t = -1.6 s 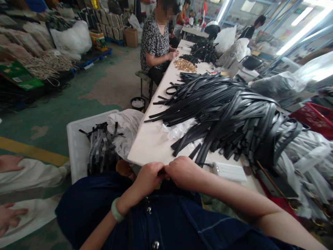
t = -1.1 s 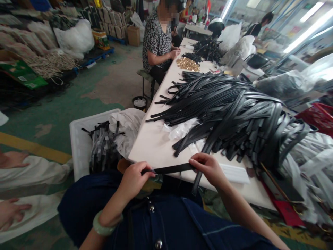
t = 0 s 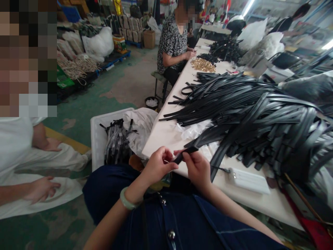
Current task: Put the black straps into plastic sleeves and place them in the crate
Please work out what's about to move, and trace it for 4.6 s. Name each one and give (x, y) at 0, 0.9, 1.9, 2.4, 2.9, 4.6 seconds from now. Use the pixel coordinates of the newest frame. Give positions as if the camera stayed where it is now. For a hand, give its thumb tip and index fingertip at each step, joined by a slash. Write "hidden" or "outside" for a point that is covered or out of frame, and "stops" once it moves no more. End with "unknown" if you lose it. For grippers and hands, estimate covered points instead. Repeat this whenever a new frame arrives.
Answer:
black strap: (178, 159) (149, 163) (70, 154) (108, 137) hidden hidden
clear plastic sleeve: (172, 163) (145, 164) (63, 162) (108, 140) hidden hidden
left hand: (181, 168)/(174, 159) (142, 167)/(144, 167) unknown
right hand: (183, 152)/(178, 153) (164, 159)/(168, 157) (126, 121)/(128, 129) (114, 118)/(119, 108) (186, 138)/(182, 133) (145, 168)/(140, 156)

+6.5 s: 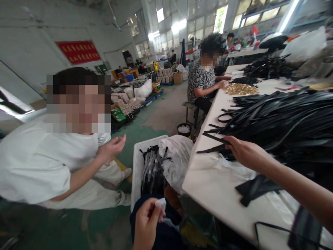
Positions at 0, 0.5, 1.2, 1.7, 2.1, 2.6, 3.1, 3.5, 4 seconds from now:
clear plastic sleeve: (161, 206) (181, 203) (183, 205) (185, 207) (186, 204) (160, 200) (217, 216) (178, 194) (197, 211)
black strap: (245, 145) (208, 194) (210, 198) (207, 201) (208, 203) (206, 198) (231, 212) (220, 205) (218, 212)
left hand: (162, 202)/(163, 210) (179, 201)/(182, 201) (184, 201)/(182, 212) (187, 205)/(190, 207) (189, 200)/(195, 208) (188, 198)/(192, 208) (213, 205)/(221, 213) (206, 201)/(213, 206) (201, 203)/(205, 206)
right hand: (230, 150)/(224, 143) (219, 199)/(222, 201) (223, 202)/(221, 201) (224, 202)/(224, 203) (214, 206)/(216, 203) (214, 199)/(219, 202) (239, 218)/(248, 223) (232, 216)/(238, 215) (229, 216)/(239, 218)

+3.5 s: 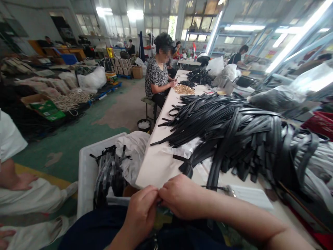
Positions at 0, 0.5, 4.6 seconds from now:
clear plastic sleeve: (120, 201) (141, 210) hidden
black strap: (160, 194) (159, 202) hidden
left hand: (149, 196)/(155, 198) (145, 200)/(149, 201) (95, 194)/(94, 195)
right hand: (168, 201)/(173, 197) (167, 202)/(175, 198) (172, 164)/(169, 158)

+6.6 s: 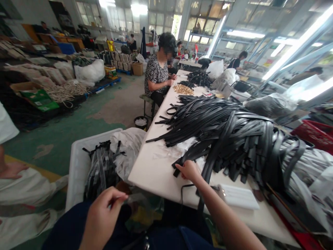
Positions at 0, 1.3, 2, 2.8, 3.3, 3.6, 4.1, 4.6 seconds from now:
clear plastic sleeve: hidden (138, 209) (139, 210) (139, 208) (133, 216) (127, 229) (135, 218) (142, 203)
black strap: (195, 154) (171, 158) (171, 169) (156, 160) (151, 172) (152, 176) (150, 182) (154, 185)
right hand: (177, 164)/(184, 173) (151, 177)/(147, 178) (138, 195)/(133, 195) (148, 171)/(141, 176) (142, 185)/(138, 186) (148, 180)/(149, 187) (149, 185)/(146, 190) (153, 180)/(147, 180)

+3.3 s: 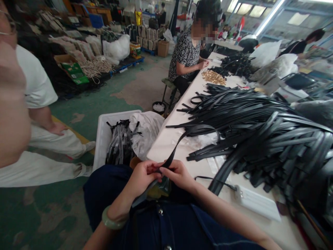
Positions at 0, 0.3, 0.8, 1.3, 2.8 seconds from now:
clear plastic sleeve: (152, 186) (147, 194) (155, 188) (163, 178) (175, 164)
black strap: (173, 154) (172, 158) (171, 163) (175, 166) (180, 161)
left hand: (163, 177)/(162, 169) (164, 177)/(162, 168) (163, 176)/(162, 188) (169, 175)/(170, 185) (148, 175)/(146, 180)
right hand: (165, 164)/(159, 163) (170, 161)/(169, 167) (171, 165)/(167, 168) (177, 162)/(170, 160) (227, 115)/(220, 123)

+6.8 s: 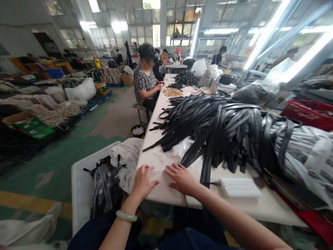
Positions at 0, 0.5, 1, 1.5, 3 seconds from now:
clear plastic sleeve: (159, 174) (136, 187) (95, 212) (157, 204) (147, 199)
black strap: hidden (191, 161) (191, 161) (191, 161) (158, 190)
right hand: (169, 186)/(164, 171) (176, 152)/(175, 145) (173, 170)/(169, 160) (161, 189)/(165, 206) (164, 192)/(165, 190)

